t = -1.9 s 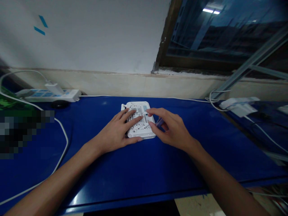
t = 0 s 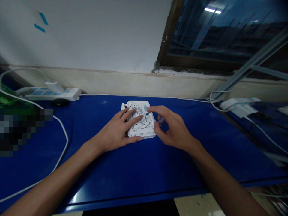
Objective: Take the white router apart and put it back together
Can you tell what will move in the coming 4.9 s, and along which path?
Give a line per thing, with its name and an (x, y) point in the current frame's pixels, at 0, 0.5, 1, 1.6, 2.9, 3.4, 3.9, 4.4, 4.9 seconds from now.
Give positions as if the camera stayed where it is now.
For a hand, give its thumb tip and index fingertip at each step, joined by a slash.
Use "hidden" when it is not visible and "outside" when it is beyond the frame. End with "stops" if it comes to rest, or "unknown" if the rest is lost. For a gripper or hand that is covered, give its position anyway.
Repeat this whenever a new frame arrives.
screwdriver with clear and red handle: (159, 122) (159, 122) (160, 122) (160, 122) (160, 122) (158, 119) (164, 114) (163, 115) (178, 104)
right hand: (156, 123)/(147, 109) (157, 124)/(147, 110) (158, 124)/(148, 109) (155, 123)/(148, 109) (158, 124)/(150, 107) (151, 125)/(153, 99) (155, 119)/(167, 90) (153, 118)/(167, 91) (171, 103)/(180, 87)

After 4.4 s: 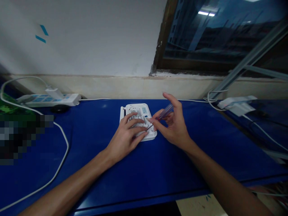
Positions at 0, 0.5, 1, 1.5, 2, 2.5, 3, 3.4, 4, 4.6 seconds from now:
white router body: (139, 124) (139, 124) (139, 124) (139, 124) (132, 124) (134, 122) (132, 123) stops
white vented router cover: (140, 121) (140, 121) (140, 121) (140, 121) (134, 123) (135, 121) (132, 122) stops
screwdriver with clear and red handle: (160, 117) (175, 105) (183, 103) (185, 102) (177, 104) (170, 106) (154, 113) (137, 115) (150, 110) (154, 118)
left hand: (146, 134)/(148, 129) (150, 125)/(151, 126) (165, 123)/(163, 124) (162, 123)/(164, 124) (147, 136)/(150, 113) (134, 135)/(142, 115) (144, 125)/(146, 120) (130, 109)/(129, 108) (134, 116)/(136, 115) (140, 125)/(143, 124)
right hand: (151, 120)/(163, 94) (168, 105)/(177, 89) (176, 103)/(183, 89) (177, 103)/(184, 89) (172, 102)/(180, 92) (170, 101)/(177, 98) (157, 110)/(163, 106) (164, 102)/(171, 101) (163, 103)/(168, 101) (156, 116)/(158, 114)

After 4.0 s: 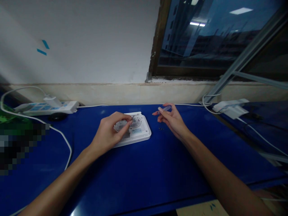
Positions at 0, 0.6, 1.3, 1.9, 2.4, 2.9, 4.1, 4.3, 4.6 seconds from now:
screwdriver with clear and red handle: (146, 116) (150, 124) (138, 127) (149, 126) (166, 125) (163, 127) (162, 124) (158, 118) (160, 118)
left hand: (130, 123)/(132, 122) (137, 131)/(139, 130) (129, 130)/(131, 131) (136, 132)/(131, 115) (133, 145)/(135, 117) (133, 145)/(134, 118) (129, 149)/(134, 119) (129, 140)/(129, 113) (133, 140)/(130, 113)
right hand: (159, 109)/(164, 106) (152, 122)/(154, 120) (146, 130)/(144, 124) (148, 129)/(146, 126) (164, 129)/(162, 127) (160, 130)/(157, 129) (157, 126)/(156, 125) (155, 119)/(153, 117) (156, 120)/(156, 119)

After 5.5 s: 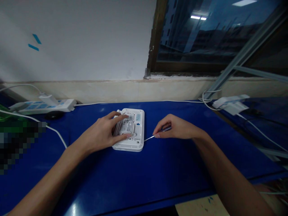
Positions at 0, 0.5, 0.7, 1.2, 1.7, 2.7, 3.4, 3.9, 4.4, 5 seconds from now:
white router body: (129, 131) (129, 131) (130, 132) (128, 128) (126, 127) (128, 126) (127, 127) (127, 130) (125, 136) (125, 136)
white vented router cover: (130, 128) (130, 129) (130, 129) (129, 126) (126, 125) (128, 123) (127, 124) (127, 128) (127, 128) (129, 127)
screwdriver with clear and red handle: (158, 133) (156, 137) (156, 139) (155, 128) (153, 129) (143, 141) (154, 124) (157, 124) (154, 133) (154, 133)
left hand: (130, 135)/(129, 117) (130, 138)/(130, 119) (131, 138)/(130, 120) (131, 146)/(133, 122) (123, 144)/(128, 117) (125, 143)/(128, 112) (118, 146)/(128, 114) (121, 145)/(127, 112) (122, 132)/(126, 109) (121, 139)/(125, 113)
right hand: (156, 137)/(153, 136) (155, 137)/(153, 142) (155, 139)/(155, 144) (154, 128)/(151, 132) (151, 133)/(147, 133) (139, 141)/(140, 147) (149, 128)/(145, 122) (153, 123)/(151, 122) (151, 124)/(146, 113) (148, 116)/(149, 108)

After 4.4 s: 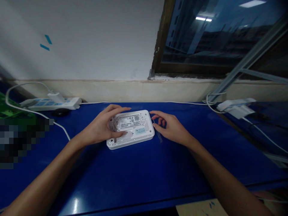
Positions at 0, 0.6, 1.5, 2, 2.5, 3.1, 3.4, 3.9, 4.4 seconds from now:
white vented router cover: (131, 128) (134, 127) (117, 105) (112, 109) (119, 115) (118, 117) (118, 117) (122, 115) (119, 116)
left hand: (126, 131)/(130, 109) (125, 138)/(130, 113) (109, 104)/(108, 100) (105, 103)/(104, 98) (110, 106)/(111, 105) (112, 105)/(110, 106) stops
right hand: (155, 124)/(149, 113) (152, 117)/(153, 109) (152, 118)/(151, 114) (132, 108)/(131, 104) (130, 110)/(131, 111) (131, 114)/(131, 114) (130, 114)/(133, 112) (132, 110)/(132, 110) (133, 111)/(134, 112)

